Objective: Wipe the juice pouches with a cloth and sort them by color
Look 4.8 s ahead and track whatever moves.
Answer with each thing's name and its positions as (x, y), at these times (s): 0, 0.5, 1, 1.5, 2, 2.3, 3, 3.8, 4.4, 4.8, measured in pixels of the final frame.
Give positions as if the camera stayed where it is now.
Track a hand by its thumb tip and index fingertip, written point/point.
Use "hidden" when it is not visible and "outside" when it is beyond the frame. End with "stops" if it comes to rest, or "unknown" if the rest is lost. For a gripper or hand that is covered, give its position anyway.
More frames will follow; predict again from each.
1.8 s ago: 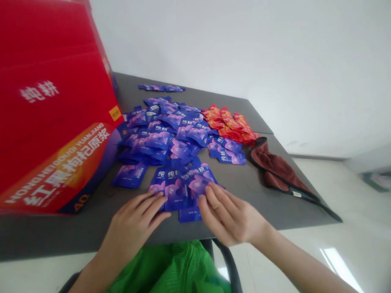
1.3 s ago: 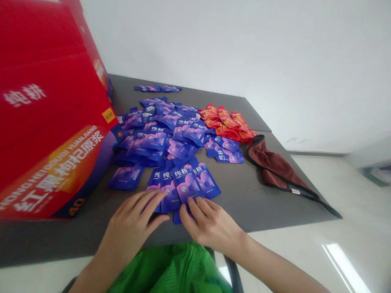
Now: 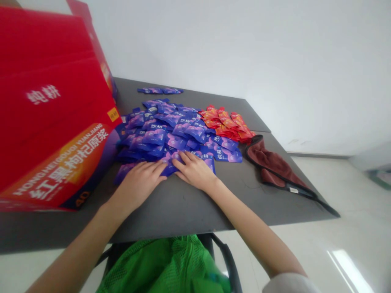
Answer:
small stack of purple juice pouches: (171, 165) (172, 169) (173, 179) (173, 179) (173, 180) (179, 185) (168, 171) (173, 189) (182, 198) (177, 194)
left hand: (166, 176)/(166, 165) (165, 185)/(166, 175) (147, 162)/(140, 142) (160, 167)/(154, 148) (157, 210)/(167, 196) (148, 213)/(169, 195) (165, 203)/(174, 197) (168, 189)/(166, 169) (165, 205)/(171, 194) (167, 199)/(177, 186)
right hand: (175, 173)/(174, 163) (182, 181)/(177, 172) (176, 160)/(173, 130) (178, 156)/(177, 140) (182, 195)/(178, 183) (191, 203)/(183, 192) (168, 185)/(164, 176) (175, 197)/(164, 198) (192, 198)/(192, 196) (189, 188)/(183, 191)

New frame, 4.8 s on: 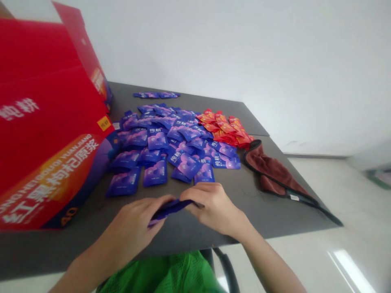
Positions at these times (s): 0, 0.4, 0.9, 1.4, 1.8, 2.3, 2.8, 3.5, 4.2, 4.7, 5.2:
small stack of purple juice pouches: (172, 208) (154, 204) (167, 181) (249, 189) (234, 195) (240, 197) (243, 194) stops
purple juice pouch: (229, 163) (229, 163) (229, 163) (229, 163) (229, 163) (229, 163) (229, 163) (230, 161) (236, 161) (243, 189) (247, 193)
left hand: (162, 213)/(172, 198) (168, 209)/(168, 196) (168, 165)/(168, 157) (198, 198)/(192, 179) (216, 204)/(219, 185) (234, 220)/(233, 205) (242, 216)/(243, 201) (222, 215)/(231, 202) (235, 217)/(237, 200) stops
right hand: (184, 202)/(178, 205) (165, 210)/(173, 204) (170, 184)/(181, 167) (242, 188)/(241, 178) (234, 191)/(238, 186) (256, 199)/(256, 192) (255, 196)/(257, 194) (230, 158)/(223, 147) (246, 155)/(239, 155) (245, 211)/(239, 201) (250, 200)/(245, 182)

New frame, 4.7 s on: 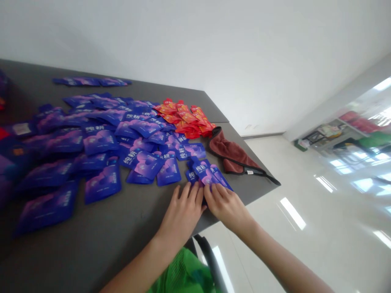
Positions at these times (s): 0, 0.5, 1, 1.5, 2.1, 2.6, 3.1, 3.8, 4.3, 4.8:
purple juice pouch: (195, 151) (195, 151) (195, 151) (192, 147) (211, 138) (198, 178) (186, 177) (191, 178) (194, 176) (196, 178)
left hand: (203, 204)/(205, 187) (201, 206)/(202, 188) (203, 207)/(203, 191) (203, 208)/(203, 195) (203, 207)/(204, 194) (192, 211)/(198, 198) (202, 201)/(206, 187) (196, 203)/(207, 189) (205, 198)/(207, 194) (191, 220)/(199, 209)
right hand: (210, 196)/(204, 188) (211, 185)/(206, 169) (202, 159)/(197, 144) (187, 153)/(184, 142) (214, 137)/(220, 137) (198, 176)/(204, 174) (211, 187)/(210, 170) (225, 193)/(213, 186) (223, 190)/(214, 181) (190, 178)/(181, 158)

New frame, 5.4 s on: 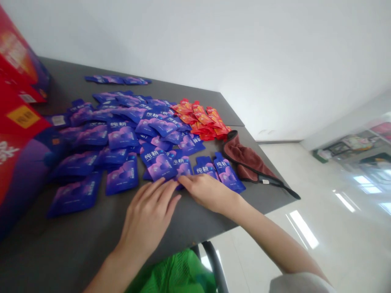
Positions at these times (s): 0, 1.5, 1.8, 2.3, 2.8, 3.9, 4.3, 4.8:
purple juice pouch: (182, 168) (191, 179) (192, 179) (191, 178) (190, 176) stops
purple juice pouch: (192, 144) (187, 144) (190, 143) (198, 144) (215, 183) (211, 181) stops
purple juice pouch: hidden hidden hidden hidden (195, 144) (188, 141) (190, 142) (215, 144)
left hand: (177, 195)/(177, 182) (195, 206)/(201, 193) (196, 206)/(201, 193) (196, 207)/(202, 193) (197, 206)/(202, 192) (195, 206)/(201, 193) (196, 207)/(202, 193) (199, 206)/(204, 192)
right hand: (188, 189)/(181, 188) (181, 150)/(183, 136) (184, 149)/(188, 135) (196, 142)/(196, 131) (217, 176)/(225, 168) (182, 146)/(194, 138) (188, 151)/(194, 136) (231, 140)/(220, 135)

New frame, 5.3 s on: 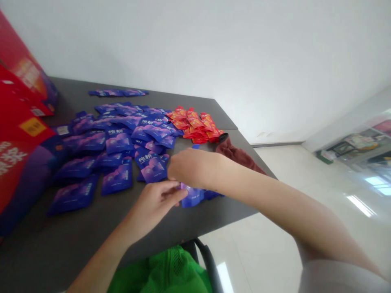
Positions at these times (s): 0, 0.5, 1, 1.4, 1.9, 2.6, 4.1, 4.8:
purple juice pouch: (188, 191) (182, 176) (181, 177) (182, 177) (189, 173) (189, 173) hidden hidden
purple juice pouch: (152, 167) (152, 167) (154, 167) (155, 168) (169, 174) (175, 176) (184, 171) (184, 171)
purple juice pouch: hidden hidden hidden hidden (153, 169) (153, 169) (155, 166) (165, 166)
left hand: (189, 193)/(188, 192) (182, 186)/(169, 187) (176, 190)/(184, 185) (173, 189)/(181, 182) (199, 197)/(205, 188) (160, 197)/(178, 188) (158, 184)/(165, 166) (160, 178)/(160, 185)
right hand: (180, 175)/(183, 183) (196, 163)/(188, 153) (207, 177)/(203, 172) (213, 173)/(210, 171) (218, 171)/(215, 171) (193, 188)/(191, 188) (197, 168)/(193, 154) (202, 176)/(201, 159)

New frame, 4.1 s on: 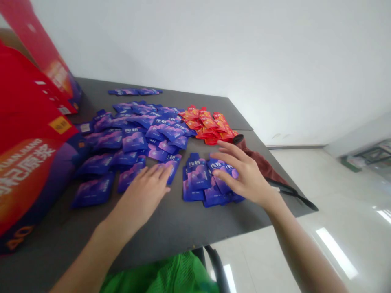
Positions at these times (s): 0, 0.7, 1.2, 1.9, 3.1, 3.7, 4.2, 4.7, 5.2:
purple juice pouch: (169, 168) (180, 170) (214, 171) (206, 154) (222, 172) (217, 180) (217, 180) (217, 180) hidden
purple juice pouch: (129, 177) (129, 177) (129, 177) (129, 177) (129, 177) (129, 177) (130, 177) (223, 155) (211, 178)
left hand: (171, 186)/(178, 168) (175, 182)/(175, 188) (215, 195)/(221, 197) (200, 189)/(201, 176) (200, 192)/(201, 179) (146, 216)/(152, 204) (126, 218)/(135, 208) (159, 213)/(168, 199) (199, 202)/(203, 184)
right hand: (214, 173)/(208, 158) (217, 181)/(216, 162) (261, 175)/(256, 166) (204, 162)/(200, 161) (213, 177)/(211, 163) (219, 146)/(209, 136) (127, 192)/(128, 189) (244, 195)/(224, 183) (222, 204)/(217, 194)

